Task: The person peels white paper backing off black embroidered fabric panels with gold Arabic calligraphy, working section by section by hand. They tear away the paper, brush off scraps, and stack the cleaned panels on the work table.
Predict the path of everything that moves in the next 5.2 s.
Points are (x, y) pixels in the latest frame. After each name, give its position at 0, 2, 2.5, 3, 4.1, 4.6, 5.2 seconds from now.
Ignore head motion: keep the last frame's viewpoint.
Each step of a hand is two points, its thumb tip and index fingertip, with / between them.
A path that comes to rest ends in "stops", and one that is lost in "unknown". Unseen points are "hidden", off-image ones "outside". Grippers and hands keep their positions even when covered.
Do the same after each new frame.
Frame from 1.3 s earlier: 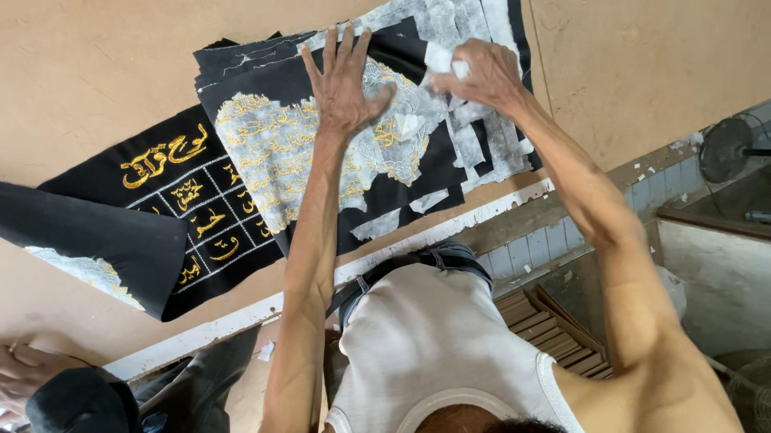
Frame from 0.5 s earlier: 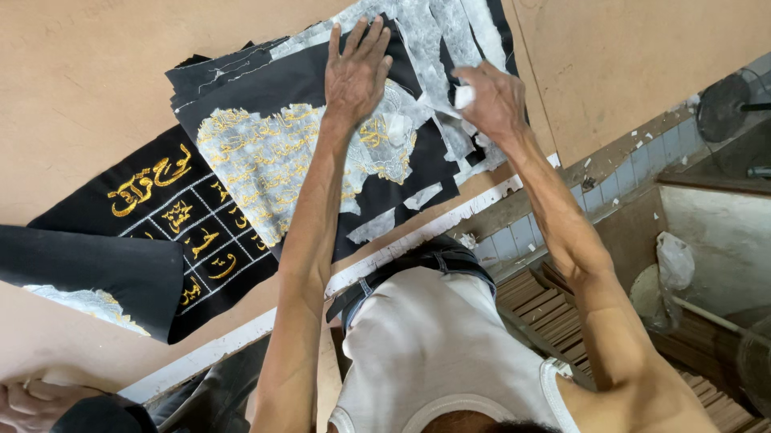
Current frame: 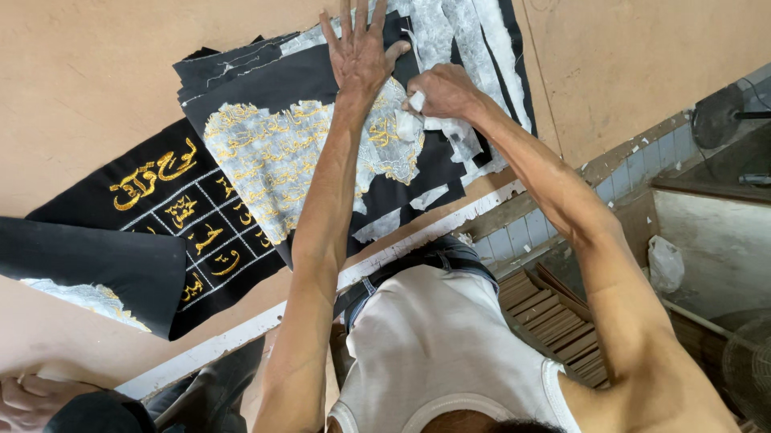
black panel with gold script lines and oval medallion: (319, 147) hidden (314, 145) (308, 145) (321, 156) (338, 162) (337, 151)
wad of torn white backing paper: (414, 106) (424, 108) (470, 207) (481, 185) hidden hidden hidden
right hand: (404, 112)/(409, 98) (412, 104)/(414, 103) (456, 182)/(455, 181) (501, 161)/(497, 163) (502, 231)/(500, 239) (409, 213)/(408, 192) (353, 178)/(355, 179)

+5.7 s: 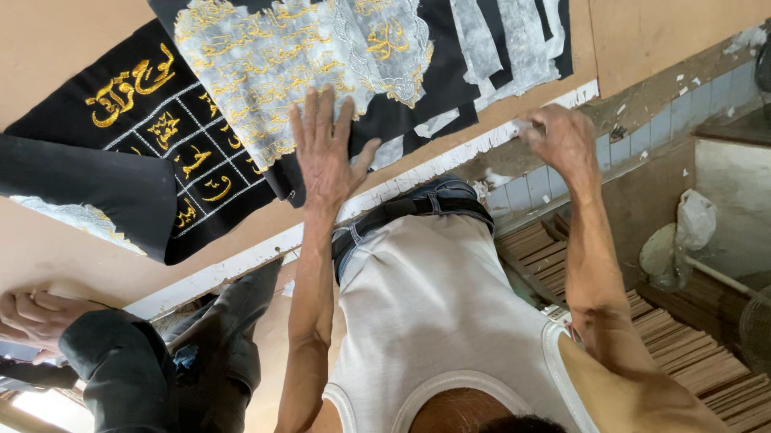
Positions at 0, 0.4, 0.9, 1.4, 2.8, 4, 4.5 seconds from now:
black panel with gold script lines and oval medallion: (316, 63) (301, 71) (291, 62) (124, 166) stops
black panel with grid of gold words: hidden hidden (391, 49) (391, 49) (341, 102) (331, 86) (314, 72)
torn white backing paper scrap: hidden hidden hidden hidden (476, 106) (499, 65) hidden
left hand: (377, 144)/(351, 98) (431, 118)/(425, 79) (276, 79)/(267, 73) (39, 216)/outside (364, 162)/(339, 101) (411, 132)/(410, 88) (424, 66)/(418, 37)
right hand: (516, 126)/(517, 120) (460, 83)/(465, 72) (402, 116)/(401, 103) (411, 110)/(409, 86) (472, 77)/(470, 74) (515, 42)/(512, 35) (415, 54)/(398, 54)

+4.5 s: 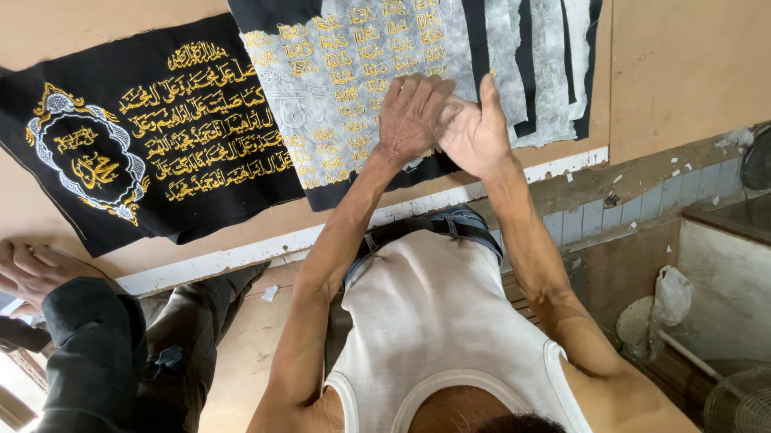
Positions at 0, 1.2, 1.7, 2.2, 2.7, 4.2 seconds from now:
black panel with grid of gold words: (355, 90) (352, 101) (356, 100) (373, 96) (382, 99) (375, 96)
torn white backing paper piece: hidden (467, 106) (451, 199) (405, 103) hidden hidden
left hand: (455, 105)/(456, 79) (438, 17)/(432, 9) (461, 56)/(450, 35) (363, 54)/(364, 28) (318, 47)/(311, 4) (320, 28)/(313, 3)
right hand: (452, 92)/(434, 89) (456, 125)/(469, 98) (448, 191)/(447, 186) (418, 86)/(399, 80) (357, 25)/(359, 21) outside

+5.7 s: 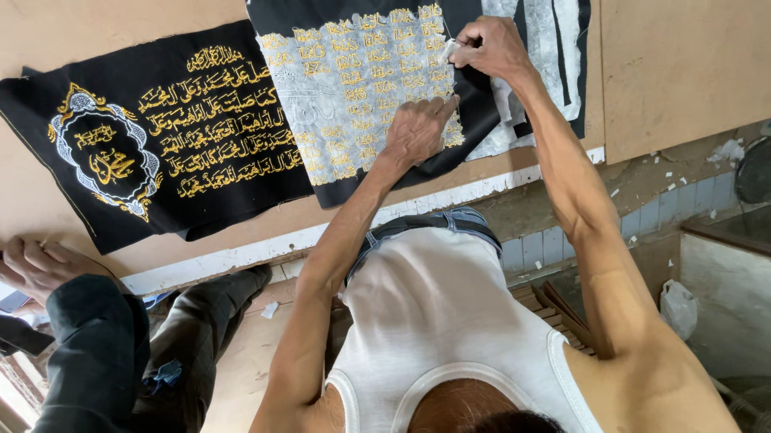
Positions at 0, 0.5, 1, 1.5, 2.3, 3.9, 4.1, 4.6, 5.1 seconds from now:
black panel with grid of gold words: (367, 94) (367, 99) (357, 94) (356, 103) (351, 109) (332, 87) (341, 99) (327, 110) (193, 184)
thin strip of white backing paper: (455, 51) (587, 116) hidden hidden hidden hidden hidden hidden hidden
left hand: (436, 130)/(454, 99) (429, 118)/(445, 106) (418, 51)/(418, 15) (411, 34)/(421, 7) (490, 248)/(493, 229) (445, 146)/(449, 139) (438, 144)/(443, 139) (407, 112)/(393, 104) (90, 191)/(52, 189)
right hand: (445, 52)/(453, 45) (614, 78)/(615, 80) (428, 37)/(447, 35) (537, 51)/(533, 48) (565, 239)/(562, 238) (479, 161)/(490, 148) (465, 166)/(482, 159) (424, 182)/(430, 170) (425, 149)/(428, 132)

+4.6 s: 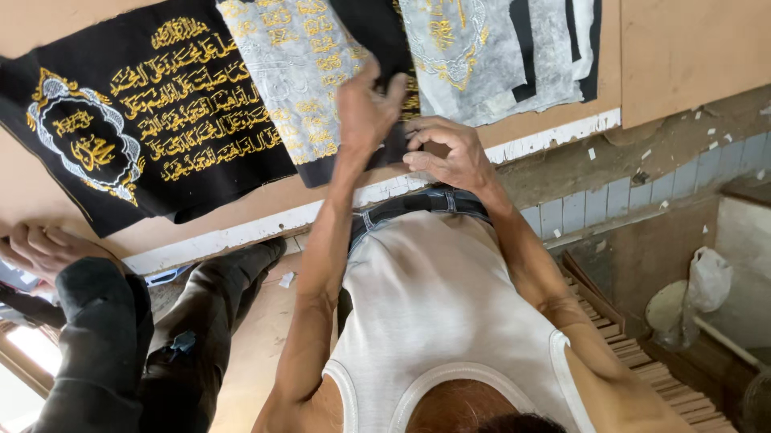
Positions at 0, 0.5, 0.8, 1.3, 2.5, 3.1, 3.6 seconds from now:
black panel with grid of gold words: (316, 78) (185, 162) (170, 146) stops
black panel with tall gold calligraphy: (458, 54) (458, 54) (392, 76) (396, 54) (379, 73) stops
left hand: (396, 78)/(381, 69) (73, 177)/(34, 176) (354, 139)/(336, 91) (373, 37)/outside (423, 44)/outside (424, 48)/outside (416, 79)/outside
right hand: (416, 155)/(422, 142) (418, 118)/(421, 99) (369, 143)/(366, 117) outside outside outside (412, 2)/outside

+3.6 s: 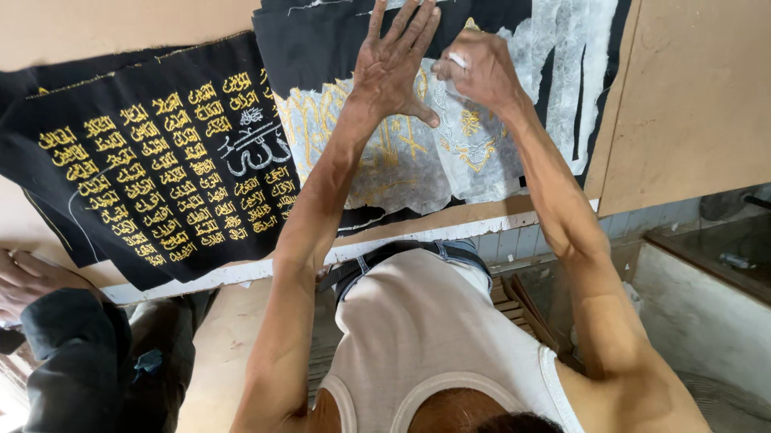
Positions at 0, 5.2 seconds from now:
wad of torn white backing paper: (457, 60) (512, 166)
right hand: (436, 67)/(442, 63) (519, 151)/(525, 162)

